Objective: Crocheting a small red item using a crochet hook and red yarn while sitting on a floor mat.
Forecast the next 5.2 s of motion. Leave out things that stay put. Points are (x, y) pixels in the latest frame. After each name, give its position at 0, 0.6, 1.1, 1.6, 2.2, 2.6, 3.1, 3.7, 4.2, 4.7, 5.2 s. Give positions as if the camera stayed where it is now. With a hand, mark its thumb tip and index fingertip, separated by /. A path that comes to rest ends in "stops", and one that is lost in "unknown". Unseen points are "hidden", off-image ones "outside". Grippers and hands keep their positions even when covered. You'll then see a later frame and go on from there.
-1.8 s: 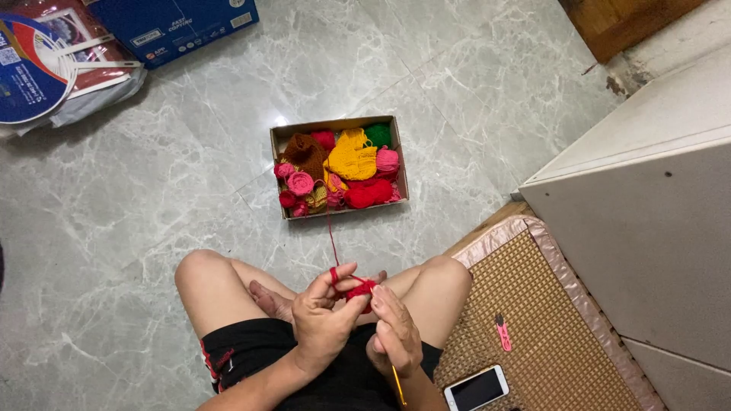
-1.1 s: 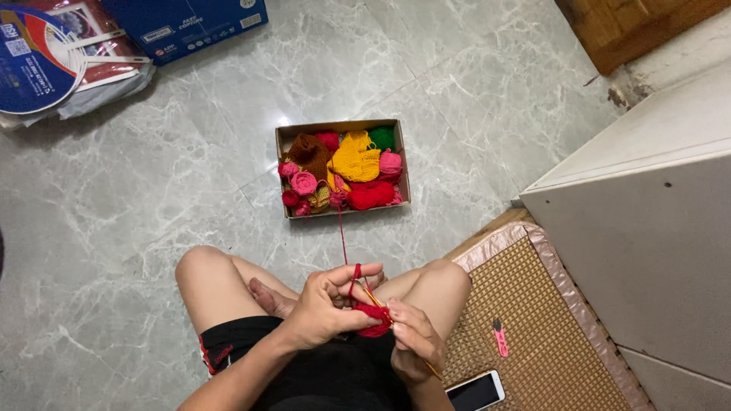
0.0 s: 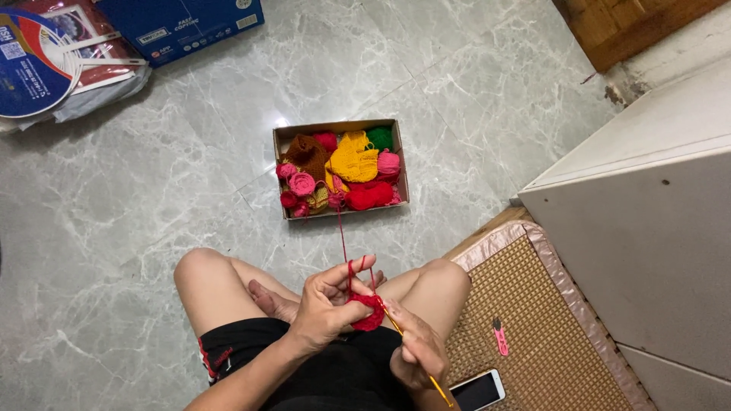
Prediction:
gold crochet hook: (418, 356) (404, 354) (418, 318) (413, 322) (400, 325) (400, 322) (400, 317) (405, 313) (399, 316) (417, 312) (432, 317)
small red crochet piece: (367, 313) (360, 304) (379, 316) (386, 323) (375, 323) (374, 327) (373, 323) (376, 327) (373, 320) (371, 326) (364, 328)
left hand: (368, 310)/(372, 259) (358, 297)/(350, 287) (378, 317)/(385, 268) (387, 321)/(368, 244) (378, 319)/(355, 241) (380, 323)/(357, 245) (378, 317)/(342, 242) (377, 322)/(339, 243) (376, 319)/(331, 254) (371, 322)/(338, 237) (367, 328)/(352, 243)
right hand: (404, 358)/(408, 343) (397, 358)/(399, 346) (421, 328)/(413, 314) (409, 328)/(404, 313) (396, 336)/(395, 326) (396, 333)/(393, 322) (387, 315)/(386, 304) (414, 321)/(401, 311) (387, 318)/(384, 307) (430, 321)/(416, 307) (444, 323)/(429, 313)

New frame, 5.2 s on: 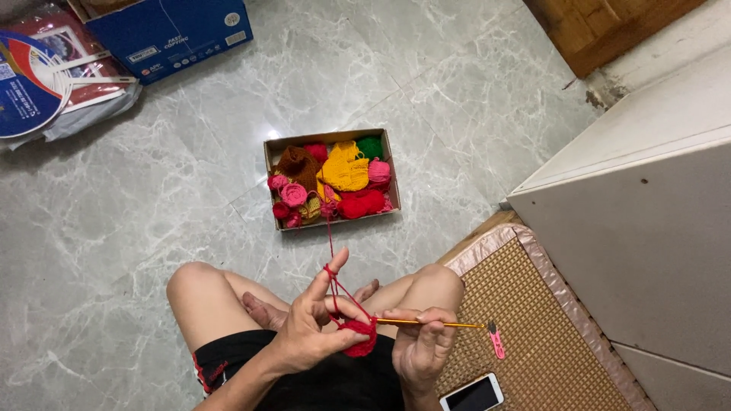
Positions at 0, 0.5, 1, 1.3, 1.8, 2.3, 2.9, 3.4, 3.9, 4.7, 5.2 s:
gold crochet hook: (426, 323) (416, 317) (407, 320) (402, 321) (406, 319) (399, 344) (425, 324) (436, 330) (420, 367) (396, 381) (378, 312)
small red crochet piece: (359, 337) (363, 334) (387, 336) (383, 338) (368, 331) (368, 340) (366, 330) (365, 329) (364, 321) (370, 304) (368, 321)
left hand: (361, 337)/(344, 252) (364, 333)/(348, 259) (345, 304)/(337, 250) (317, 309)/(343, 284) (363, 330)/(356, 274) (362, 339)/(350, 270) (365, 335)/(364, 292) (362, 329)/(362, 293) (365, 323)/(364, 287) (370, 301)/(362, 280) (369, 314)/(340, 231)
right hand: (438, 328)/(424, 319) (430, 319)/(414, 316) (420, 326)/(405, 317) (418, 323)/(400, 318) (423, 322)/(405, 317) (395, 351)/(386, 342) (435, 324)/(424, 318) (435, 335)/(425, 325) (404, 367)/(407, 351) (372, 334)/(389, 330) (378, 339)/(386, 335)

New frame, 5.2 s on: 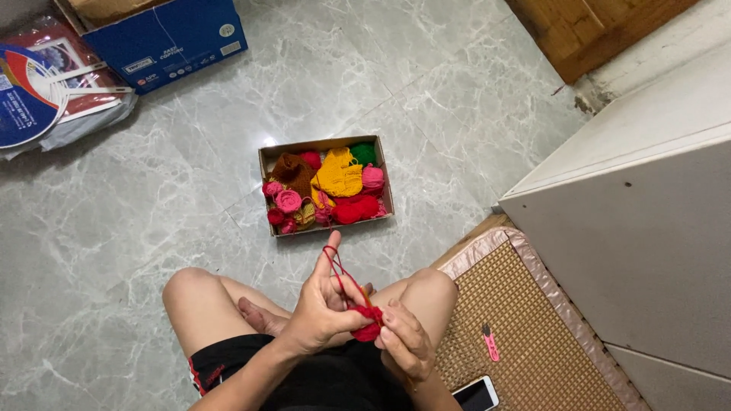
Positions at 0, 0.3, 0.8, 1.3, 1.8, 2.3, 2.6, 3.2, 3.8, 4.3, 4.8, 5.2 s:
gold crochet hook: (376, 314) (390, 341) (399, 352) (389, 355) (384, 345) (387, 353) (391, 356) (430, 366) (427, 363) (404, 330) (399, 335) (383, 328)
small red crochet piece: (365, 323) (365, 336) (370, 342) (360, 349) (360, 316) (359, 337) (359, 334) (359, 330) (358, 324) (372, 330) (367, 331) (354, 328)
left hand: (366, 316)/(338, 234) (364, 329)/(354, 240) (352, 322)/(361, 242) (338, 345)/(373, 272) (364, 319)/(353, 256) (358, 340)/(369, 267) (362, 336)/(370, 271) (357, 333)/(375, 286) (354, 327)/(370, 299) (376, 330)/(371, 289) (374, 330)/(365, 281) (358, 327)/(353, 269)
right hand: (375, 342)/(383, 337) (395, 363)/(398, 352) (402, 361)/(394, 337) (395, 377)/(399, 366) (370, 340)/(385, 341) (389, 376)/(395, 366) (393, 380)/(397, 365) (428, 374)/(419, 360) (419, 369)/(408, 362) (409, 339)/(406, 327) (389, 337)/(389, 325) (375, 330)/(374, 322)

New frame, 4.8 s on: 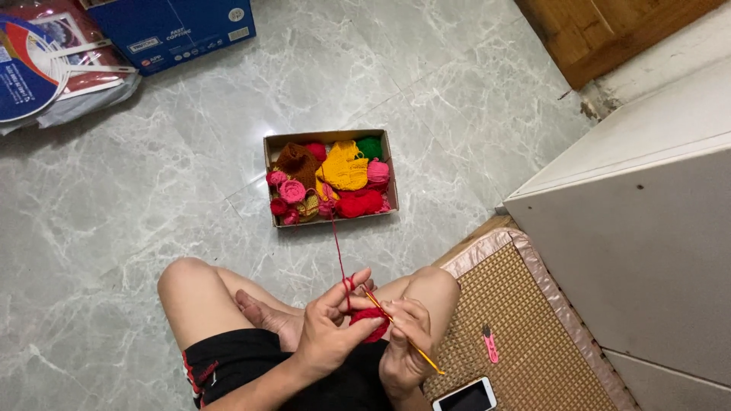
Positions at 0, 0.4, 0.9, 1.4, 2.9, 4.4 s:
gold crochet hook: (403, 330) (386, 322) (418, 322) (394, 302) (408, 324) (381, 313)
small red crochet piece: (369, 324) (357, 321) (343, 305) (366, 312) (333, 318) (351, 320)
left hand: (376, 324)/(368, 274) (361, 320)/(356, 262) (348, 303)/(350, 282) (371, 312)/(336, 238) (342, 321)/(357, 262) (355, 320)/(354, 252)
right hand: (392, 331)/(393, 319) (379, 324)/(377, 316) (419, 330)/(415, 319) (386, 302)/(385, 296) (413, 330)/(406, 317) (381, 325)/(378, 311)

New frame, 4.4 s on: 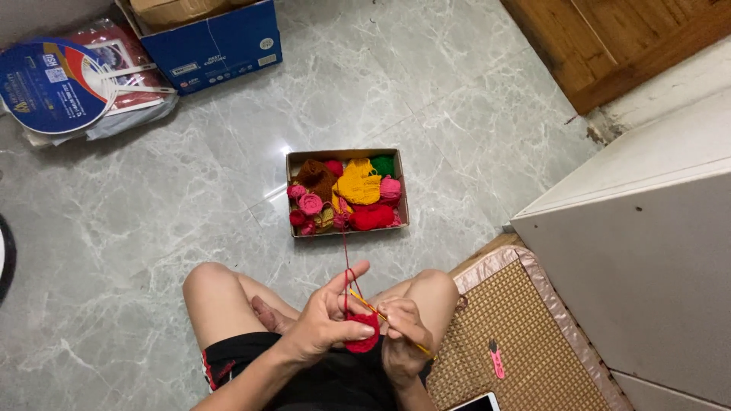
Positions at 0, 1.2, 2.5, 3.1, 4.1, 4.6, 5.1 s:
gold crochet hook: (391, 324) (412, 315) (403, 334) (409, 331) (412, 340) (430, 331) hidden
small red crochet piece: (361, 331) (354, 325) (360, 335) (355, 334) (339, 325) (350, 326) (355, 324)
left hand: (366, 330)/(365, 265) (358, 328)/(358, 296) (365, 342)/(365, 270) (363, 338)/(341, 256) (345, 328)/(354, 269) (357, 330)/(352, 275) (362, 333)/(359, 286)
right hand: (390, 335)/(388, 322) (418, 316)/(408, 310) (401, 340)/(400, 328) (415, 338)/(411, 327) (415, 347)/(415, 336) (434, 335)/(431, 323) (375, 329)/(374, 317)

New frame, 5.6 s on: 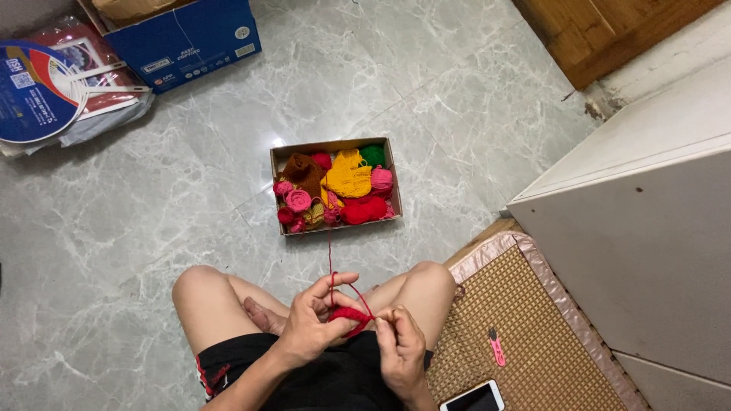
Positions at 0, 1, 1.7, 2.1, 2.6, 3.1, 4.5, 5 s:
gold crochet hook: hidden (373, 330) (444, 319) (424, 335) (422, 337) (407, 353) (396, 333) (397, 293)
small red crochet piece: (351, 320) (351, 329) (357, 321) (356, 318) (356, 322) (361, 323) (365, 318) (361, 309)
left hand: (352, 324)/(355, 277) (364, 324)/(358, 279) (364, 314)/(370, 285) (363, 311)/(370, 298) (362, 312)/(370, 303) (365, 313)/(371, 299) (373, 323)/(341, 269) (363, 314)/(339, 274)
right hand: (379, 325)/(373, 322) (375, 329)/(371, 312) (448, 316)/(419, 310) (420, 337)/(405, 326) (415, 338)/(401, 326) (395, 350)/(389, 334) (378, 327)/(380, 313) (410, 292)/(394, 291)

